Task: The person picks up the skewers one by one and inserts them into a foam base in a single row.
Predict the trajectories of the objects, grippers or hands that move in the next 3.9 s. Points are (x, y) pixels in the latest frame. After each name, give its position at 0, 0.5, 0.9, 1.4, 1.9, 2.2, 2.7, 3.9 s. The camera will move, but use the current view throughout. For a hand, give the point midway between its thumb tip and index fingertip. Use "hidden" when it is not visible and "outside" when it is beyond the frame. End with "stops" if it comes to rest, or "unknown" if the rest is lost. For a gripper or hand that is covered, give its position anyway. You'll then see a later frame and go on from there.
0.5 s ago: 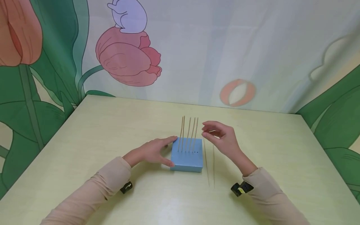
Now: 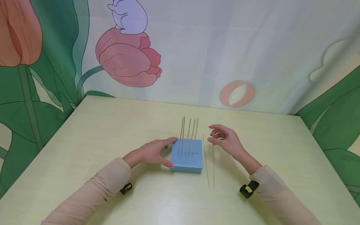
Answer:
thin wooden skewer: (214, 162) (214, 162) (214, 162) (214, 162) (214, 162) (214, 160) (218, 153) (210, 128)
right hand: (206, 132) (208, 137) (210, 142) (209, 143) (209, 142) (210, 140) (214, 132) (204, 127)

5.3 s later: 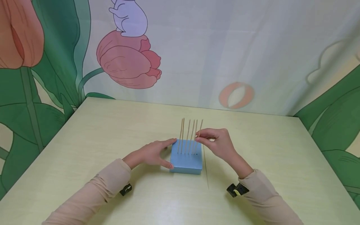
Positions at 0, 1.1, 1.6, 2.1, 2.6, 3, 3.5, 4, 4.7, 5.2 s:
thin wooden skewer: (205, 161) (205, 161) (205, 161) (205, 161) (208, 161) (211, 158) (215, 145) (215, 131) (206, 130) (202, 136)
right hand: (194, 136) (202, 137) (202, 140) (202, 141) (203, 141) (208, 135) (214, 124) (212, 125) (203, 126) (199, 132)

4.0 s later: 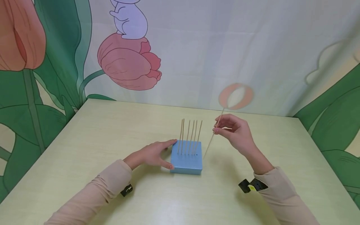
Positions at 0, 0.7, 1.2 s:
thin wooden skewer: (214, 132) (205, 130) (201, 137)
right hand: (211, 125) (202, 127) (199, 133)

